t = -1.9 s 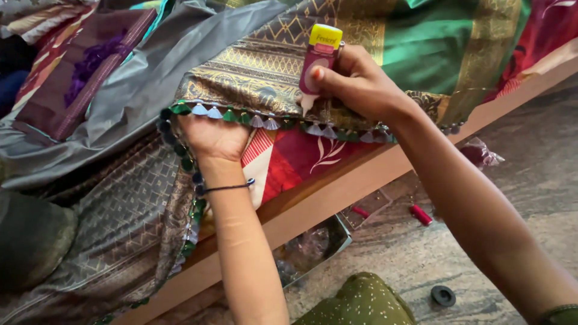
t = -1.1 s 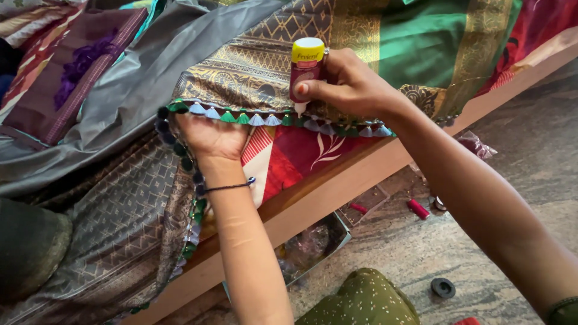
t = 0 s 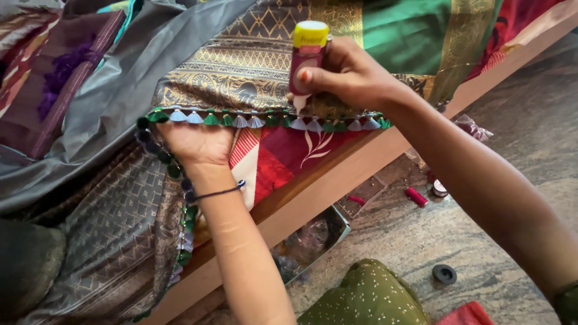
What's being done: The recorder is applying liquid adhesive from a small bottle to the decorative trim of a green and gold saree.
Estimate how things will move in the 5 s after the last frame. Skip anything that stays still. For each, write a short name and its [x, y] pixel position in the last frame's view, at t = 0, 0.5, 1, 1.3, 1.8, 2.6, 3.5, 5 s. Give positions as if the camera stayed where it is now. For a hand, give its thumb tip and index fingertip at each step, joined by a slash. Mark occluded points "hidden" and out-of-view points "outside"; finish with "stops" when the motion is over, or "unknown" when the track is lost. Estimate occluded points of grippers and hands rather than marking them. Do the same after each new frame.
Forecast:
purple and yellow glue bottle: [306, 63] [320, 74] [335, 73] [337, 81] [332, 73] [335, 77] [366, 87] [416, 83]
green and gold saree with tassels: [280, 63] [286, 69] [288, 70] [290, 69] [286, 68] [282, 67] [294, 78] [291, 76]
left hand: [155, 103]/[188, 69] [160, 100]/[189, 73] [163, 101]/[186, 79] [159, 98]/[184, 76] [161, 99]/[185, 73] [155, 102]/[185, 72] [168, 109]/[191, 81] [165, 96]/[193, 65]
right hand: [303, 83]/[298, 83] [315, 92]/[313, 90] [329, 91]/[323, 88] [330, 103]/[327, 96] [326, 93]/[322, 88] [328, 99]/[323, 91] [354, 108]/[350, 102] [399, 95]/[396, 88]

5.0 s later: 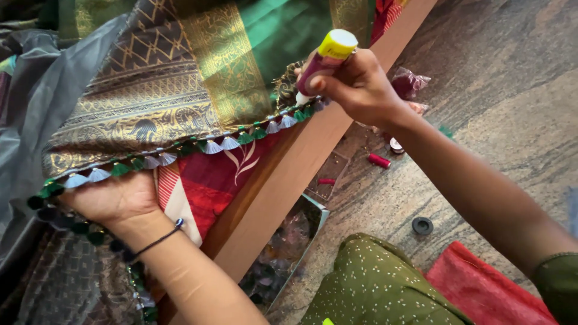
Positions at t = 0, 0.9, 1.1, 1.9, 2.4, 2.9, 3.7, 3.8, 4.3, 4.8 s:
purple and yellow glue bottle: [323, 66] [364, 75] [360, 104] [361, 106] [368, 102] [366, 99] [377, 98] [375, 97] [394, 93] [397, 91]
green and gold saree with tassels: [199, 90] [199, 87] [200, 86] [200, 86] [199, 80] [195, 82] [193, 81] [193, 82] [196, 72] [195, 76]
left hand: [50, 162]/[74, 116] [58, 163]/[78, 121] [60, 161]/[80, 124] [51, 160]/[71, 115] [55, 158]/[77, 119] [40, 167]/[63, 115] [24, 172]/[50, 107] [26, 171]/[52, 106] [24, 168]/[52, 101] [27, 172]/[57, 104]
right hand: [311, 84]/[306, 76] [346, 90]/[351, 68] [340, 112]/[351, 94] [341, 115]/[350, 98] [348, 109]/[359, 93] [348, 107]/[358, 92] [357, 104]/[368, 89] [357, 103]/[368, 88] [376, 98]/[388, 84] [378, 96]/[390, 82]

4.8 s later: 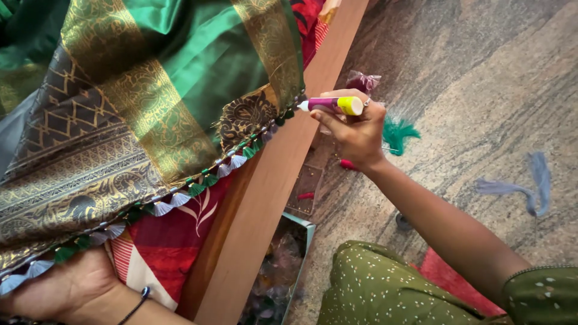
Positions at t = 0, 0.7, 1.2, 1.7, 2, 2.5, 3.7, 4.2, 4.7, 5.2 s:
purple and yellow glue bottle: [331, 106] [335, 103] [334, 102] [335, 98] [332, 98] [339, 95] [362, 22] [376, 81] [389, 133] [399, 179]
green and gold saree with tassels: [140, 134] [142, 136] [145, 136] [143, 138] [140, 142] [141, 141] [175, 138] [179, 201] [160, 220] outside
small yellow bottle cap: outside outside outside outside outside outside outside outside outside [284, 310]
left hand: outside outside/[4, 200] outside/[3, 202] outside outside outside [46, 268]/[62, 226] [212, 218]/[238, 187] [204, 274]/[217, 237] [279, 301]/[282, 291]
right hand: [315, 114]/[323, 99] [320, 111]/[326, 98] [318, 109]/[325, 97] [322, 103]/[327, 92] [318, 103]/[324, 91] [324, 100]/[332, 89] [331, 45]/[344, 24] unknown

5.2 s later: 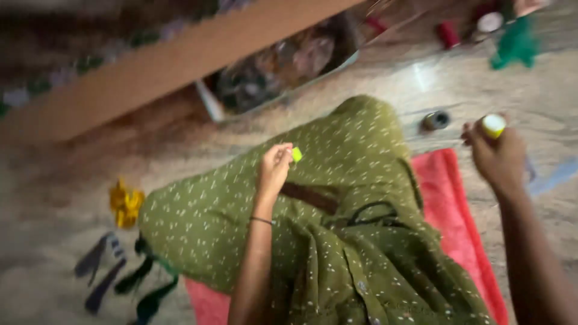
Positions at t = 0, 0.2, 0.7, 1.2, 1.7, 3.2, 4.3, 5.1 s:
purple and yellow glue bottle: [489, 129] [378, 179] [244, 239] [232, 252] [272, 238] [288, 269] [355, 74] [356, 40]
small yellow bottle cap: [296, 154] [294, 158] [288, 188] [269, 200] [264, 215] [257, 260] [342, 59] [366, 29]
left hand: [292, 148]/[296, 144] [285, 173]/[280, 166] [281, 188]/[284, 185] [266, 202]/[268, 198] [269, 214]/[266, 208] [272, 242]/[276, 240] [281, 169]/[284, 156] [423, 311]/[452, 270]
right hand: [469, 120]/[477, 126] [384, 166]/[397, 160] [300, 209]/[300, 193] [287, 218]/[285, 205] [298, 221]/[299, 213] [291, 231]/[298, 261] [368, 79]/[354, 101] [338, 93]/[338, 94]

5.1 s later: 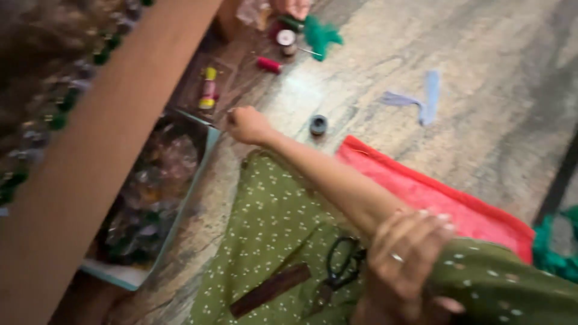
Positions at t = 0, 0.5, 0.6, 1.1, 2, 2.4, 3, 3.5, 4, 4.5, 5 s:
left hand: [465, 306]/[449, 229] [446, 307]/[420, 232] [422, 301]/[390, 226] [282, 260]/[262, 230] [275, 231]/[262, 209] [271, 229]/[259, 210] [284, 226]/[270, 210] [311, 112]/[306, 94] [270, 69]/[262, 66] [263, 122]/[251, 113] [295, 264]/[283, 252]
right hand: [233, 122]/[234, 121] [259, 96]/[260, 95] [287, 95]/[286, 93] [343, 162]/[363, 132] [332, 83]/[333, 58] [387, 206]/[393, 166] [323, 98]/[348, 78] [311, 110]/[318, 81] [262, 104]/[263, 75] [258, 121]/[240, 98] [282, 115]/[281, 127]

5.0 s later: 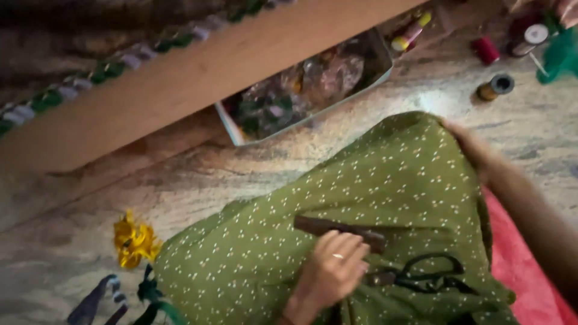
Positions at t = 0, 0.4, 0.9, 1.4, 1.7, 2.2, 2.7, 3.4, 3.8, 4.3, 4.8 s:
black-handled scissors: [420, 274] [420, 274] [412, 287] [484, 273] [448, 205] [474, 117] hidden hidden hidden hidden hidden
dark brown comb: [340, 231] [340, 231] [340, 231] [360, 238] [318, 170] [458, 62] hidden hidden hidden hidden hidden
left hand: [352, 258]/[350, 240] [384, 309]/[379, 278] [378, 288]/[380, 268] [354, 246]/[350, 222] [338, 199]/[328, 190] [428, 122]/[419, 111] [439, 54]/[451, 37] unknown
right hand: [444, 129]/[428, 138] [404, 98]/[412, 109] [411, 231]/[397, 190] [479, 279]/[461, 243] [436, 230]/[438, 204] [449, 112]/[456, 108] [425, 7]/outside [468, 149]/[473, 115] [481, 149]/[479, 143] [443, 123]/[445, 99] [409, 288]/[377, 299]

